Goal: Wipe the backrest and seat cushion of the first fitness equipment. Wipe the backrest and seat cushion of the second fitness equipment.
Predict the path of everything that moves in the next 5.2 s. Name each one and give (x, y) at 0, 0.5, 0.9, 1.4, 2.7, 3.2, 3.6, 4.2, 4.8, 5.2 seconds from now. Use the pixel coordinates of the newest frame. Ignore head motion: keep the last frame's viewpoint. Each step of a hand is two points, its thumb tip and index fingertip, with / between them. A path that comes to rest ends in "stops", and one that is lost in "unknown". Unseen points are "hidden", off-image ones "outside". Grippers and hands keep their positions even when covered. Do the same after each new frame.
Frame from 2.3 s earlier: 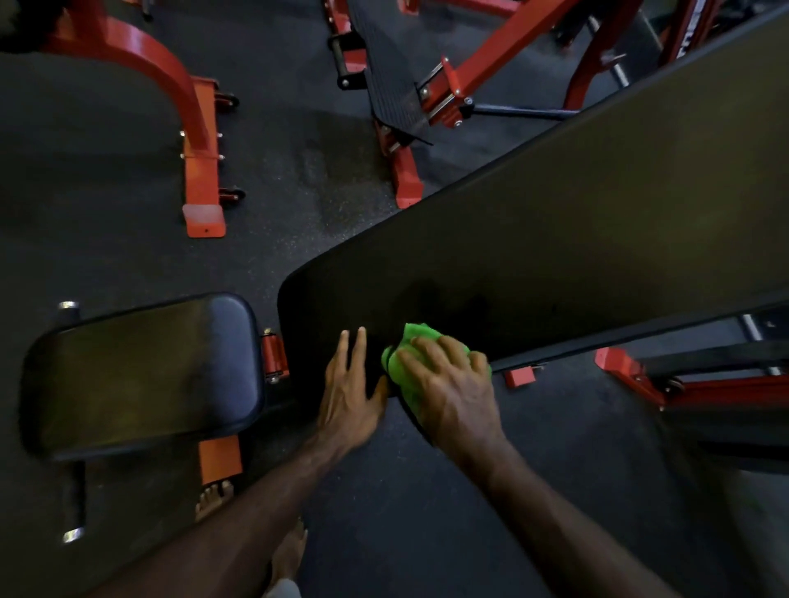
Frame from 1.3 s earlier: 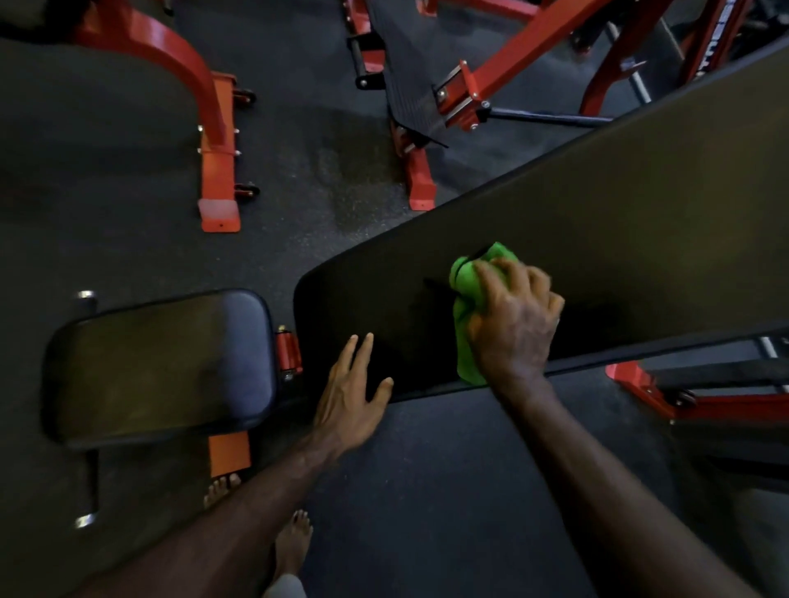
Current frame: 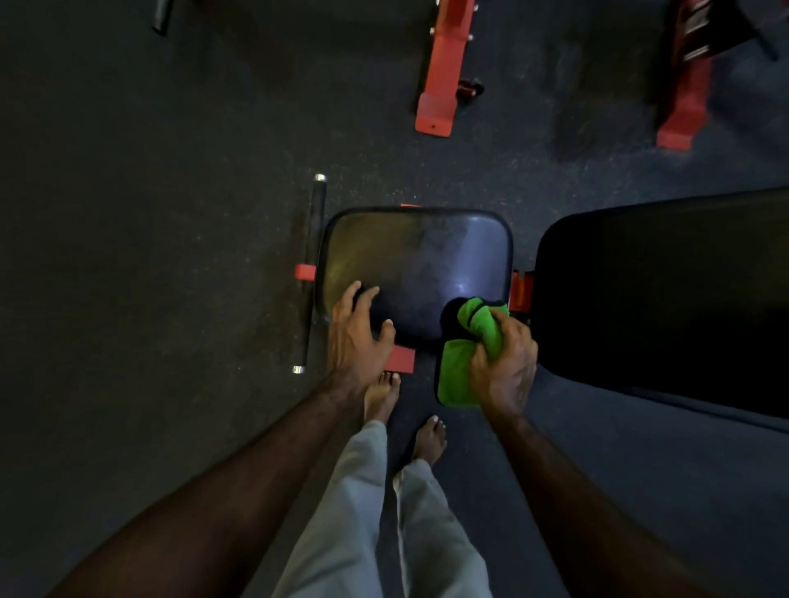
green cleaning cloth: (469, 350) (385, 289) (326, 280) (447, 248) outside hidden hidden outside hidden hidden
left hand: (389, 325)/(376, 292) (331, 297)/(310, 275) (312, 300)/(304, 276) (353, 289)/(332, 256) outside unknown
right hand: (483, 350)/(495, 315) (375, 301)/(386, 259) (316, 303)/(307, 265) (451, 245)/(462, 209) outside unknown

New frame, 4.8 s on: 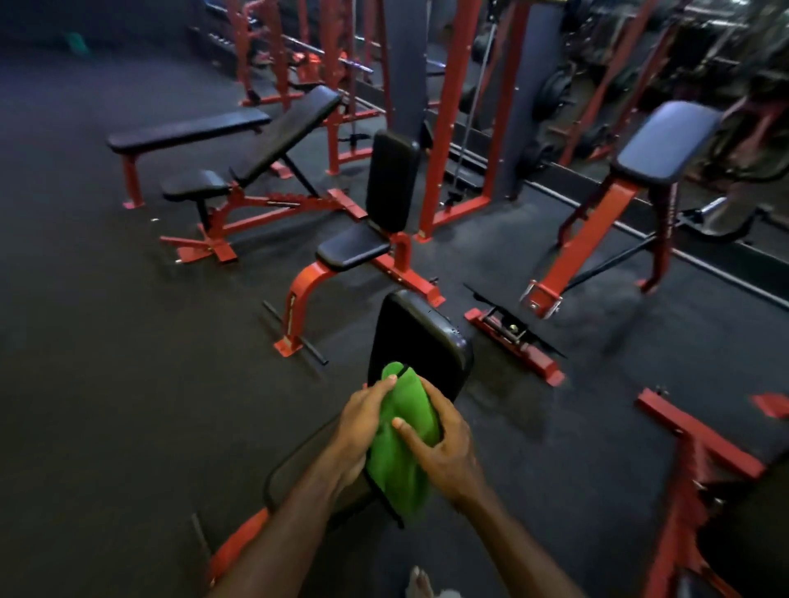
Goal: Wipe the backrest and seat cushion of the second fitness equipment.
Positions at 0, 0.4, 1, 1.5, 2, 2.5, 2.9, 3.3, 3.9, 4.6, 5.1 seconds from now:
green cleaning cloth: (403, 438) (463, 326) (420, 297) (422, 302) (428, 307) (443, 326) (447, 386) (439, 400) (444, 380) (426, 330) (411, 323)
left hand: (397, 385)/(411, 394) (417, 320)/(421, 321) (387, 297)/(386, 283) (391, 295)/(402, 289) (396, 293)/(403, 286) (426, 299)/(435, 295) (451, 320)/(450, 327) (452, 318)/(447, 329) (451, 319)/(445, 330) (388, 304)/(384, 292) (377, 322)/(380, 313)
right hand: (398, 420)/(416, 382) (469, 319)/(476, 295) (406, 299)/(408, 278) (407, 307)/(412, 288) (408, 307)/(414, 292) (426, 330)/(437, 313) (477, 365)/(475, 361) (480, 373)/(467, 376) (484, 355)/(487, 360) (414, 288)/(423, 280) (377, 299)/(374, 291)

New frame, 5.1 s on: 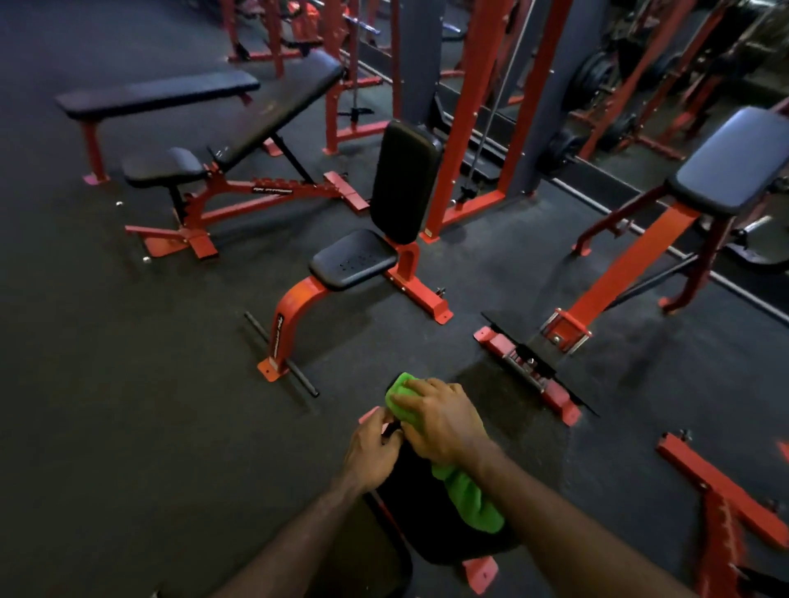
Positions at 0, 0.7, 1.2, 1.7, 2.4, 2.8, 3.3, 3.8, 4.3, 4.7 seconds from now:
green cleaning cloth: (450, 462) (442, 430) (424, 429) (440, 450) (492, 493) (506, 512) (496, 542) (490, 548) (471, 579) (508, 559)
left hand: (395, 437)/(399, 419) (376, 443)/(375, 426) (348, 478)/(349, 462) (410, 414)/(412, 391) (447, 459)/(467, 405) (467, 476)/(496, 431) (494, 504)/(510, 449) (499, 511)/(508, 454) stops
right hand: (400, 420)/(393, 398) (378, 404)/(382, 393) (371, 434)/(370, 426) (421, 416)/(427, 387) (489, 476)/(505, 444) (505, 498)/(526, 464) (536, 526)/(555, 499) (542, 541)/(536, 518) (518, 576)/(505, 573) (554, 536)/(549, 520)

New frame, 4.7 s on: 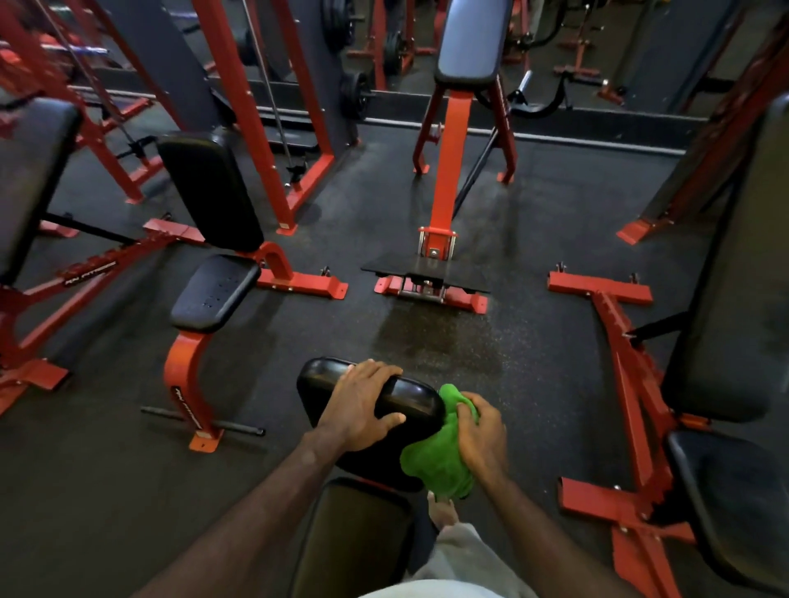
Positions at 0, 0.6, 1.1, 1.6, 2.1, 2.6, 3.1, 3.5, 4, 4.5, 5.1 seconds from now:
green cleaning cloth: (440, 446) (325, 388) (322, 402) (327, 424) (337, 475) (346, 556) (365, 561) (369, 563) (364, 560) (365, 542) (347, 544)
left hand: (405, 416)/(398, 371) (320, 409)/(302, 377) (293, 419)/(275, 392) (273, 461)/(252, 437) (304, 507)/(291, 492) (326, 547)/(343, 543) (347, 561)/(359, 563) outside outside outside outside
right hand: (461, 405)/(455, 396) (319, 417)/(322, 367) (298, 398)/(300, 356) (298, 434)/(292, 416) (329, 474)/(300, 447) (341, 549)/(331, 516) (362, 566)/(362, 535) (375, 562)/(376, 529) (352, 576)/(340, 541) (347, 536)/(336, 511) (321, 547)/(311, 520)

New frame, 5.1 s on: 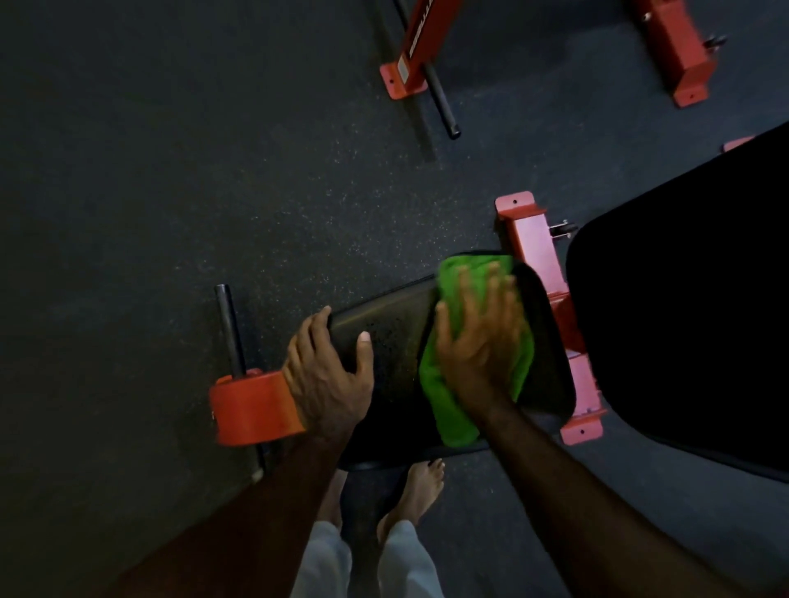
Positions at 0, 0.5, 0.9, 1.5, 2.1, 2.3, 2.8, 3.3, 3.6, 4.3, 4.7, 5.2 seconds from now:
green cleaning cloth: (473, 345) (431, 352) (440, 346) (501, 345) (507, 394) (505, 399) (527, 398) (521, 421) (525, 400) (433, 393) (403, 374) (375, 347)
left hand: (361, 335)/(327, 313) (363, 336)/(328, 314) (361, 336)/(327, 315) (363, 337)/(328, 314) (363, 335)/(329, 313) (363, 337)/(329, 313) (363, 334)/(329, 315) (363, 334)/(330, 314) (363, 336)/(331, 316) (314, 335)/(311, 314) (288, 351)/(301, 340) (282, 360)/(294, 351)
right hand: (444, 308)/(467, 270) (390, 333)/(385, 295) (400, 330)/(394, 292) (508, 306)/(543, 287) (497, 389)/(531, 359) (486, 392)/(525, 367) (518, 389)/(559, 365) (516, 397)/(578, 409) (517, 375)/(558, 362) (408, 392)/(412, 348) (381, 365)/(380, 322) (333, 325)/(351, 290)

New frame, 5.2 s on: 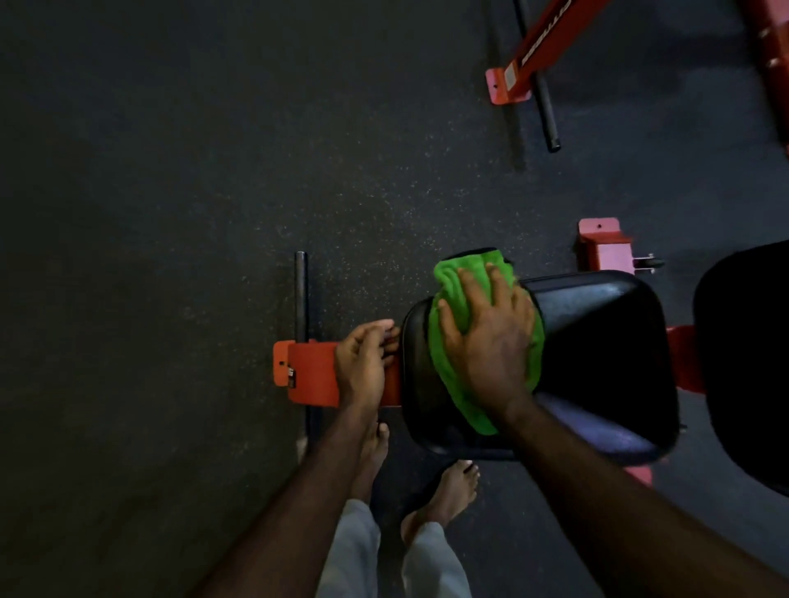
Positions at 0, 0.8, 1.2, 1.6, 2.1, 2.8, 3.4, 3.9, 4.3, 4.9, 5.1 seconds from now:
green cleaning cloth: (481, 335) (444, 356) (444, 381) (447, 406) (474, 417) (465, 426) (531, 377) (482, 345) (477, 329) (587, 311) (586, 321)
left hand: (379, 331)/(393, 324) (368, 315)/(381, 314) (386, 316)/(397, 313) (409, 317)/(406, 304) (429, 325)/(411, 305) (405, 326)/(402, 311) (417, 316)/(413, 300) (428, 310)/(418, 298) (427, 309)/(420, 302) (508, 296)/(492, 271) (540, 302)/(521, 280)
right hand: (444, 305)/(463, 274) (400, 356)/(408, 312) (399, 404)/(399, 349) (411, 444)/(415, 390) (446, 445)/(480, 395) (421, 458)/(453, 404) (513, 341)/(553, 316) (443, 333)/(451, 295) (441, 328)/(441, 290) (575, 278)/(601, 260) (568, 296)/(584, 266)

